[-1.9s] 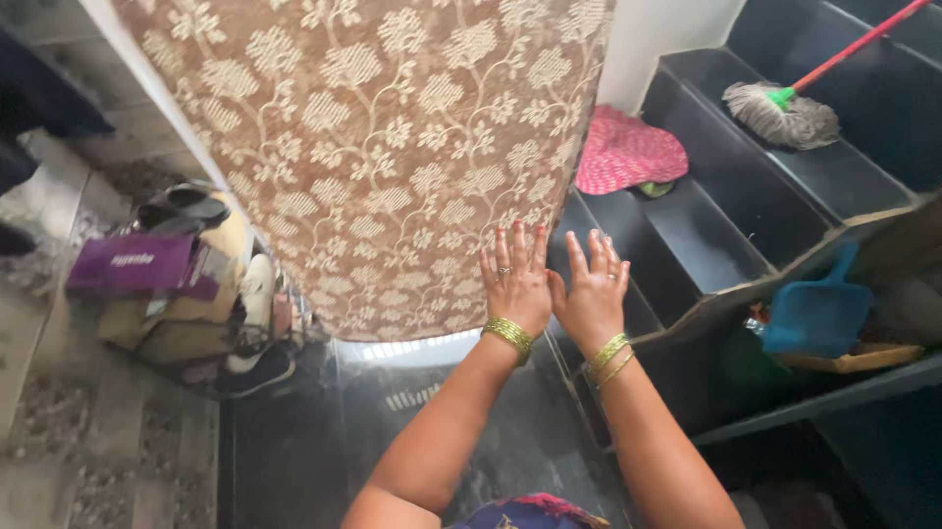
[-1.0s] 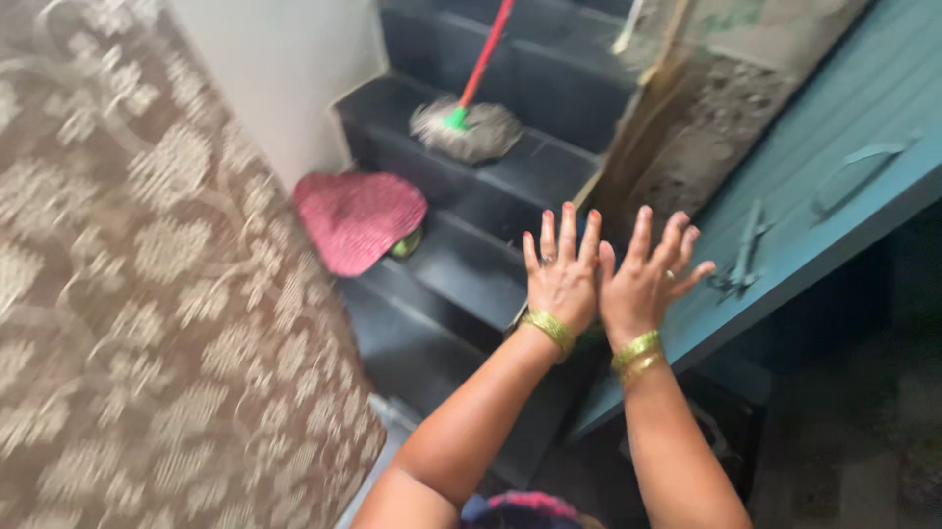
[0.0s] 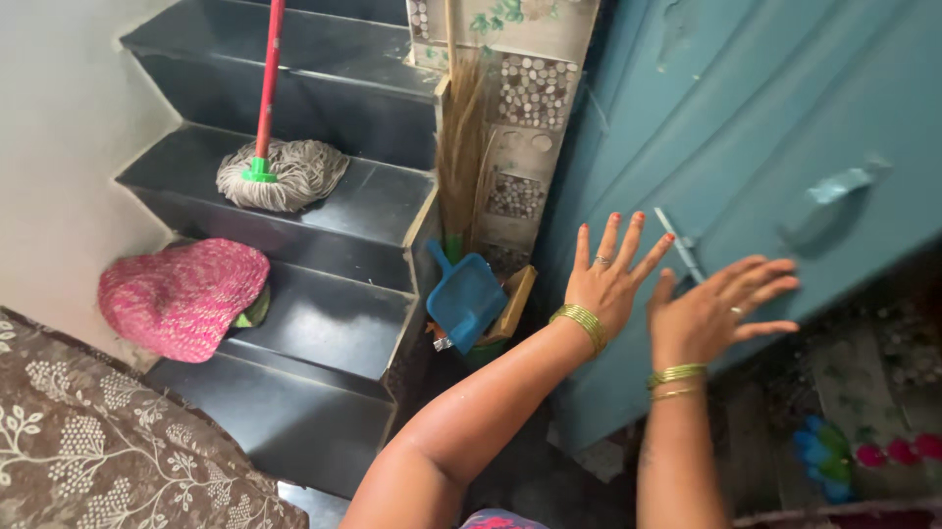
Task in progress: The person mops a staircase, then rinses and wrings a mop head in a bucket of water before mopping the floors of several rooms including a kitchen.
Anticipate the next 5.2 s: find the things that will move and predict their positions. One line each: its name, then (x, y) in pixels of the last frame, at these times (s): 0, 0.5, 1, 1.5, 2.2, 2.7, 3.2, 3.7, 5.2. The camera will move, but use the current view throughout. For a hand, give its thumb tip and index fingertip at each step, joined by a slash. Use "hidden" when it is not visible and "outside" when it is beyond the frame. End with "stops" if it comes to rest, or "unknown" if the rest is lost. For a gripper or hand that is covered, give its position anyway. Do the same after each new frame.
red-handled string mop: (272, 59) (272, 59) (272, 59) (272, 59) (272, 59) (272, 59) outside outside (225, 212)
teal door: (729, 176) (617, 256) stops
left hand: (619, 282)/(669, 237) (592, 252)/(613, 206) (413, 263)/(424, 221) (240, 270)/(213, 200) (160, 160)/(154, 105) (236, 136)/(247, 90) (282, 140)/(263, 86) outside (185, 151)/(190, 187)
right hand: (668, 273)/(764, 261) (590, 239)/(666, 213) (404, 251)/(465, 207) (231, 268)/(293, 210) (207, 164)/(247, 135) (257, 140)/(286, 124) (287, 172)/(311, 172) (278, 181)/(301, 185) (202, 256)/(215, 241)

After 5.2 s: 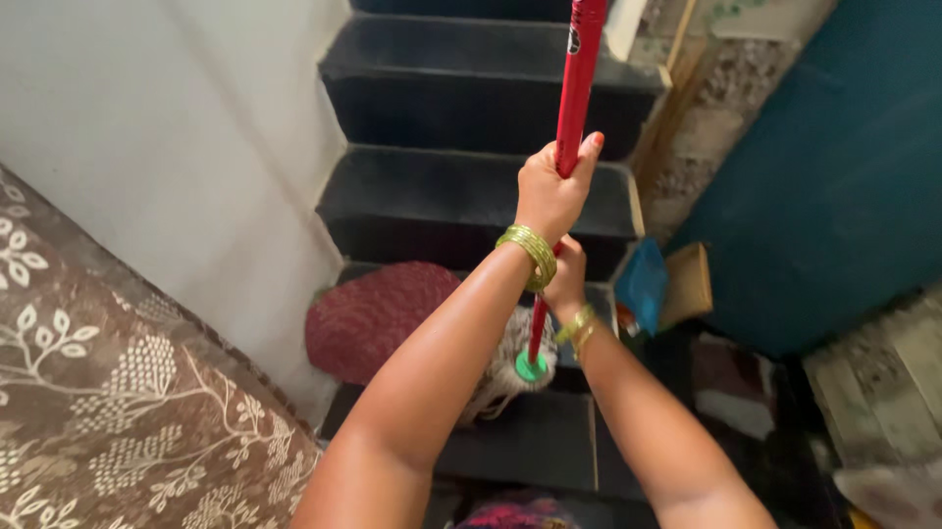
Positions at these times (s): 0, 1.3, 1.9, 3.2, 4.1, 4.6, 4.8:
red-handled string mop: (559, 206) outside hidden hidden hidden hidden hidden
left hand: (598, 141)/(579, 177) outside unknown
right hand: (523, 251)/(533, 236) outside outside unknown

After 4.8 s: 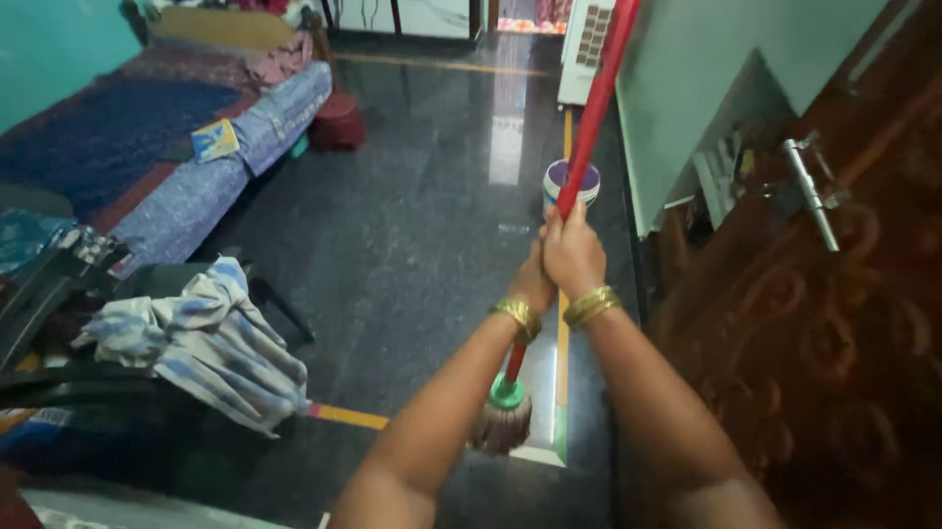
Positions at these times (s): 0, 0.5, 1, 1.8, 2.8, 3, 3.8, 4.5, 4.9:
red-handled string mop: (562, 220) (554, 148) (570, 81) (622, 7) (623, 67) (620, 89) (616, 80) (620, 75) (628, 73)
left hand: (560, 248)/(546, 228) (557, 158)/(551, 156) (571, 99)/(572, 96) (622, 19)/(629, 4) (636, 39)/(630, 40) (632, 55)/(627, 60) (625, 54)/(622, 60) (631, 53)/(626, 62) (637, 51)/(633, 59)
right hand: (550, 212)/(567, 209) (547, 119)/(560, 111) (557, 67)/(566, 50) outside (617, 72)/(625, 73) (621, 97)/(622, 101) (613, 90)/(620, 91) (617, 79)/(625, 81) (622, 84)/(622, 92)

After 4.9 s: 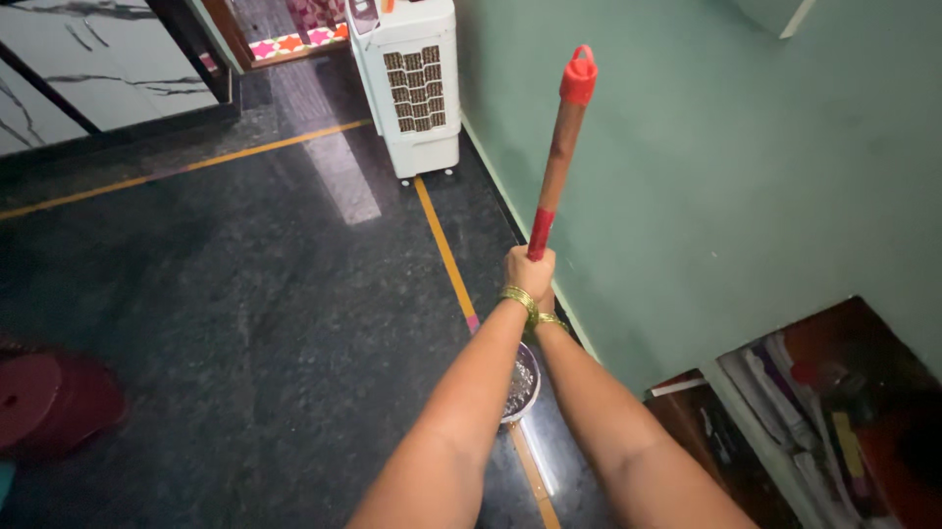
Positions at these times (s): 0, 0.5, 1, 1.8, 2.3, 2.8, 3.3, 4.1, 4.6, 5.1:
red-handled string mop: (534, 267) (523, 280) (486, 309) (486, 294) (492, 296) (485, 200) (462, 112) (450, 246) (470, 262) (451, 328)
left hand: (545, 251)/(541, 263) (535, 263)/(532, 275) (494, 291)/(488, 304) (500, 283)/(493, 294) (507, 281)/(500, 293) (514, 152)/(501, 189) outside/(493, 35) (459, 148)/(450, 178) (480, 189)/(470, 217) (449, 272)/(442, 297)
right hand: (525, 272)/(527, 275) (519, 278)/(516, 284) (493, 295)/(491, 299) (479, 292)/(480, 296) (488, 287)/(486, 284) (460, 232)/(473, 214) (423, 160)/(470, 97) (446, 295)/(458, 291) (465, 330)/(475, 320) (456, 358)/(457, 351)

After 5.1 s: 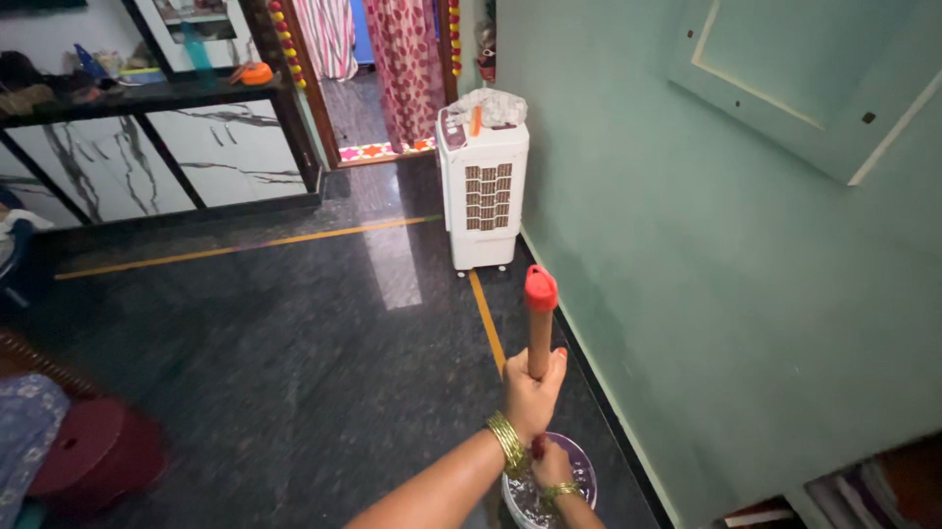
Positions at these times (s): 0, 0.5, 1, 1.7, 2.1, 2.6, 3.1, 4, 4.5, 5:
red-handled string mop: (537, 411) (537, 402) (538, 404) (569, 305) (569, 298) (546, 350) (536, 267) (544, 289) (502, 340) (502, 375)
left hand: (562, 353)/(552, 375) (562, 351)/(555, 362) (562, 358)/(551, 376) (590, 239)/(576, 205) (596, 211)/(575, 182) (565, 314)/(545, 292) (549, 188)/(515, 156) (558, 294)/(546, 283) (524, 350)/(515, 350) (528, 394)/(514, 382)
right hand: (527, 447)/(527, 440) (531, 409)/(527, 400) (530, 378)/(529, 376) (560, 351)/(555, 351) (560, 343)/(559, 323) (532, 388)/(541, 370) (532, 367)/(542, 354) (528, 373)/(539, 364) (507, 395)/(515, 389) (514, 403)/(522, 399)

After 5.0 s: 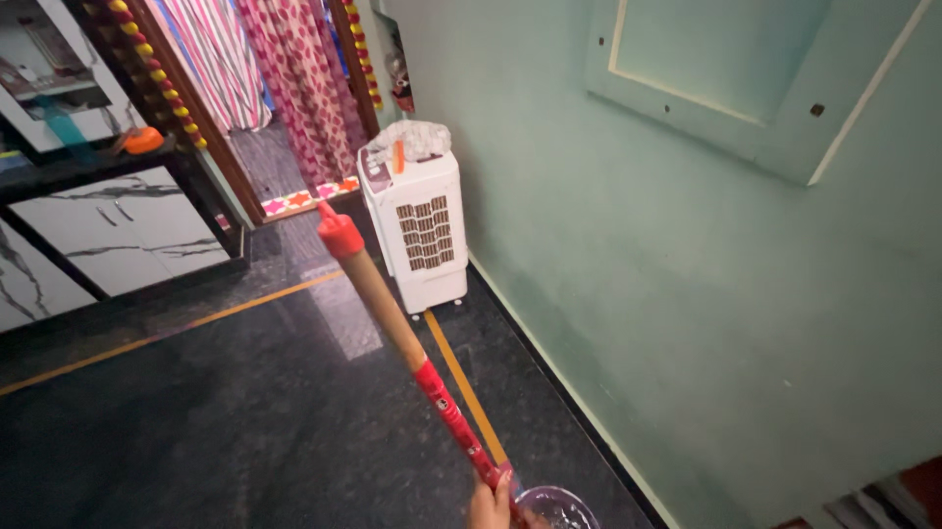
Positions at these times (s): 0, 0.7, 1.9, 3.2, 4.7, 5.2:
red-handled string mop: (474, 448) (445, 407) (398, 448) outside outside outside
left hand: (507, 468)/(488, 455) (472, 421)/(473, 420) (408, 438)/(415, 446) outside outside outside
right hand: (494, 479)/(502, 471) (477, 499)/(487, 457) (482, 523)/(487, 508) outside outside outside

